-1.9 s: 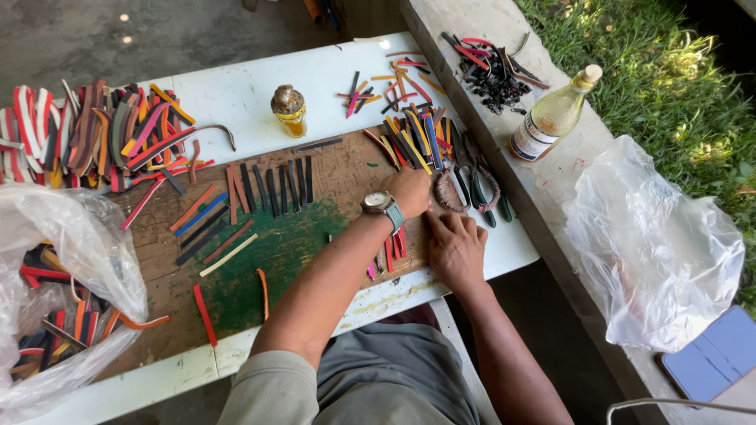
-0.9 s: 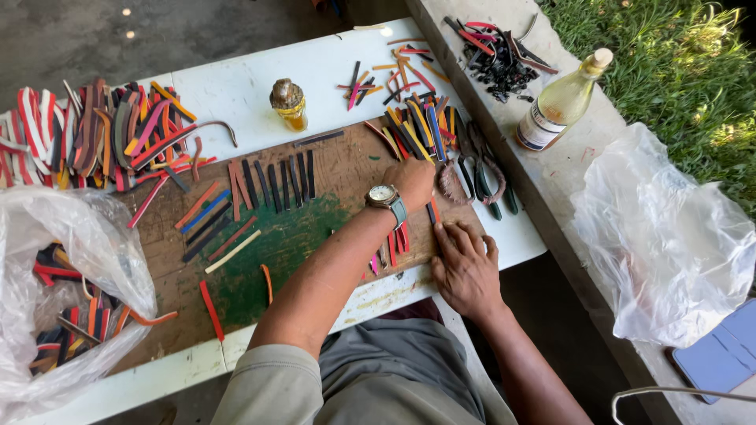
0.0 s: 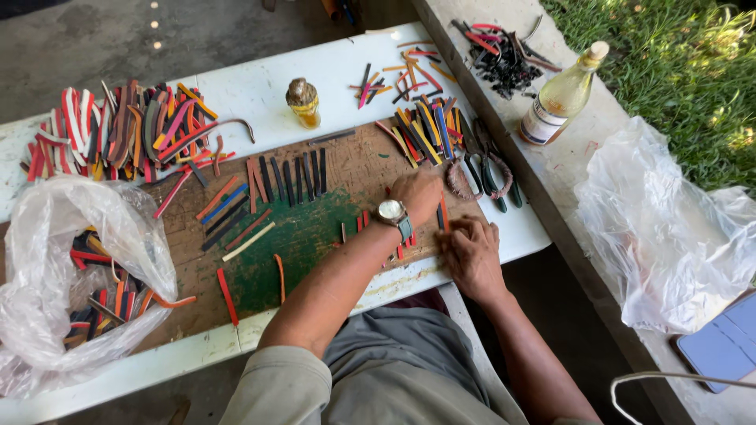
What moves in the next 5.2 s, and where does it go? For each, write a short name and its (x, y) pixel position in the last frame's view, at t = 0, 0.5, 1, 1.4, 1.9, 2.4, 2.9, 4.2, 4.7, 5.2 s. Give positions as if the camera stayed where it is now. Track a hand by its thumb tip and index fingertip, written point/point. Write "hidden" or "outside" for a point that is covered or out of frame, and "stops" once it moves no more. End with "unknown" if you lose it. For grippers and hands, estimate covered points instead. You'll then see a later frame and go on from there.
orange rubber strip: (281, 277) (281, 277) (281, 277) (281, 277) (281, 277) (281, 277) (281, 277) (314, 244) stops
black rubber strip: (323, 171) (323, 171) (323, 171) (323, 171) (340, 169) (257, 217) (237, 276) (293, 260) (293, 260) (291, 253)
joined orange and black strip: (442, 214) (442, 214) (443, 119) (433, 116) hidden hidden hidden hidden hidden hidden
left hand: (434, 190)/(431, 195) (437, 194)/(436, 195) (355, 169)/(347, 150) (265, 235)/(260, 226) (246, 252)/(240, 244) (261, 237)/(252, 218) (237, 282)/(224, 275) (294, 286)/(291, 246) stops
right hand: (444, 247)/(442, 231) (445, 246)/(460, 240) (431, 144)/(436, 138) (418, 132)/(412, 128) (345, 167)/(344, 149) (257, 214)/(252, 195) (283, 249)/(277, 249) (317, 284)/(307, 261) stops

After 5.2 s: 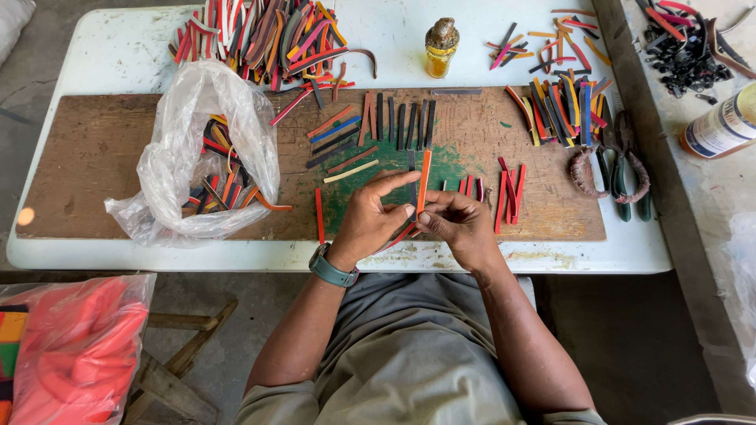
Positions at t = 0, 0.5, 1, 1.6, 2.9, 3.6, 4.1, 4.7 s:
orange rubber strip: (424, 182) (429, 191) (429, 194) (429, 208) (433, 221) (434, 230) (435, 215) (460, 183)
black rubber strip: (412, 181) (424, 191) (421, 194) (426, 209) (430, 221) (430, 231) (430, 216) (452, 184)
left hand: (412, 207)/(420, 171) (417, 216)/(430, 185) (418, 201)/(424, 183) (422, 208)/(417, 176) (431, 200)/(430, 172) (430, 193)/(427, 175) (430, 199)/(422, 176) (455, 212)/(444, 187)
right hand: (425, 216)/(422, 197) (429, 211)/(426, 197) (430, 213)/(428, 200) (434, 212)/(432, 195) (441, 206)/(440, 196) (438, 201)/(439, 200) (440, 208)/(438, 206) (462, 207)/(461, 203)

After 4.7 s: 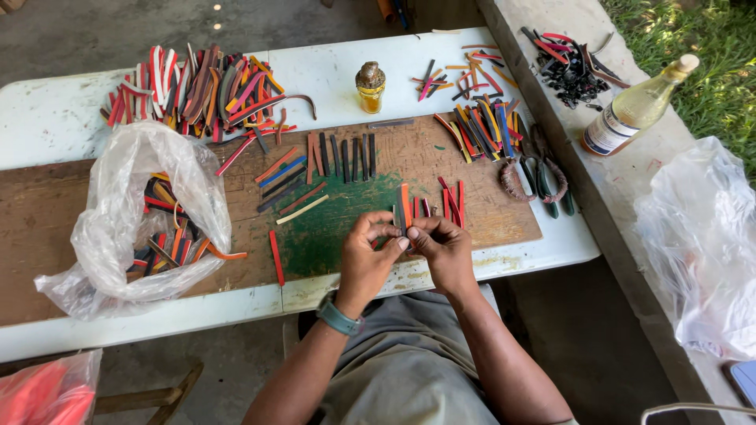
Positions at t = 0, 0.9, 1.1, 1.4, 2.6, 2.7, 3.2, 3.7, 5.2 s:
orange rubber strip: (406, 210) (490, 120) stops
black rubber strip: (399, 213) (485, 122) stops
cream rubber strip: (302, 209) (302, 209) (302, 209) (302, 209) (302, 209) (302, 209) (307, 213) (363, 222) (368, 227)
long black rubber strip: (391, 123) (391, 123) (417, 111) (342, 178) (308, 263) (314, 265) (311, 265) (347, 230) (359, 230)
left hand: (404, 239)/(391, 216) (314, 215)/(308, 209) (280, 223)/(273, 219) (260, 214)/(260, 205) (311, 265)/(298, 246) (318, 266)/(304, 246) (323, 260)/(315, 257) (356, 252)/(355, 222) (365, 254)/(364, 219)
right hand: (411, 232)/(410, 228) (410, 130)/(410, 119) (414, 104)/(414, 107) (382, 173)/(375, 167) (384, 197)/(384, 191) (350, 210)/(349, 205) (329, 213)/(320, 209) (373, 253)/(364, 234) (379, 262)/(378, 241)

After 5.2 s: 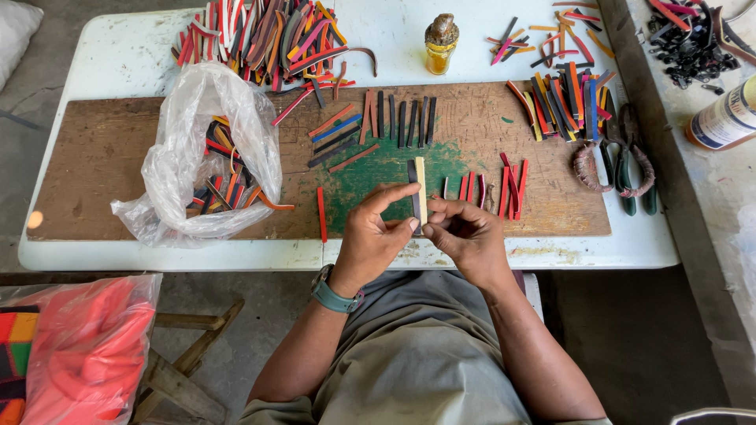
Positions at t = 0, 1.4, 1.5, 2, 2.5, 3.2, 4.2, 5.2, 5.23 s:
cream rubber strip: (422, 192) (426, 228) (427, 229) (424, 235) (421, 243) (426, 238) (442, 218) (403, 188) (403, 187)
long black rubber strip: (413, 194) (418, 228) (419, 228) (418, 235) (415, 243) (420, 239) (434, 218) (397, 191) (397, 189)
left hand: (416, 220)/(420, 183) (418, 217)/(411, 183) (416, 215)/(413, 183) (421, 219)/(413, 192) (418, 211)/(422, 208) (418, 215)/(419, 210) (434, 206)/(430, 181) (395, 193)/(387, 169) (396, 193)/(387, 169)
right hand: (428, 231)/(429, 209) (434, 219)/(429, 208) (435, 219)/(430, 208) (432, 218)/(433, 204) (436, 214)/(435, 208) (428, 225)/(429, 214) (441, 209)/(442, 189) (415, 208)/(417, 193) (414, 208)/(417, 193)

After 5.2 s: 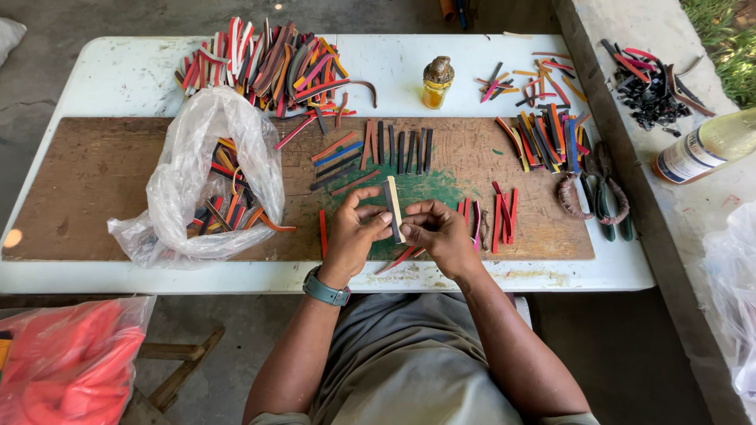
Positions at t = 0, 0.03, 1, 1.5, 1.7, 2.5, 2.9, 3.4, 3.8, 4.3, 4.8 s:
cream rubber strip: (396, 209) (396, 208) (529, 132) stops
long black rubber strip: (390, 211) (390, 210) (525, 130) stops
black rubber strip: (429, 150) (429, 150) (429, 150) (435, 152) (420, 217) (315, 237) (313, 224) (312, 221) (375, 209) (391, 212) (392, 209)
reddish-brown rubber strip: (356, 183) (356, 183) (356, 183) (356, 183) (352, 183) (337, 184) (343, 188) (347, 168) (387, 203) (402, 209) (400, 208)
left hand: (390, 212)/(382, 190) (391, 213)/(382, 190) (347, 206)/(339, 196) (342, 220)/(334, 209) (400, 241)/(389, 222) (326, 244)/(313, 231) (321, 232)/(318, 219) (323, 234)/(319, 217) (377, 233)/(379, 202) (389, 241)/(394, 199) (393, 238)/(395, 196)
right hand: (407, 228)/(410, 213) (407, 228)/(409, 214) (437, 135)/(439, 121) (454, 145)/(455, 144) (436, 201)/(435, 198) (359, 177)/(350, 170) (358, 182)/(357, 181) (355, 190)/(354, 188) (398, 232)/(391, 219) (407, 246)/(400, 219) (404, 242)/(401, 219)

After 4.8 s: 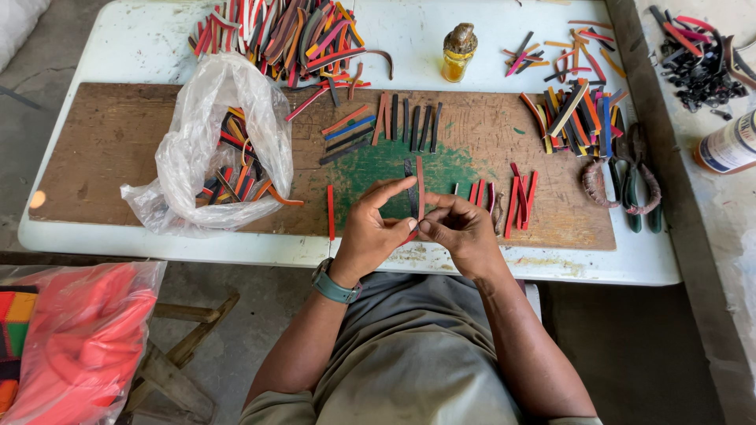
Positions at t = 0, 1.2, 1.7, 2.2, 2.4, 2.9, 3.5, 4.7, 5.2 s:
black rubber strip: (411, 190) (416, 202) (419, 208) (420, 215) (423, 215) (423, 220) (423, 224) (426, 237) (423, 238)
reddish-brown rubber strip: (421, 189) (423, 201) (435, 208) (427, 214) (431, 215) (430, 221) (431, 225) (433, 239) (429, 239)
left hand: (412, 220)/(415, 176) (416, 218)/(421, 184) (418, 213)/(419, 191) (419, 220)/(424, 198) (422, 214)/(420, 183) (424, 214)/(414, 184) (427, 215)/(417, 188) (430, 208)/(431, 182) (427, 206)/(430, 204)
right hand: (423, 225)/(421, 200) (429, 222)/(427, 213) (435, 218)/(434, 213) (432, 220)/(430, 216) (433, 220)/(433, 219) (439, 217)/(437, 214) (435, 217)/(437, 215) (441, 218)/(443, 207) (442, 214)/(439, 211)

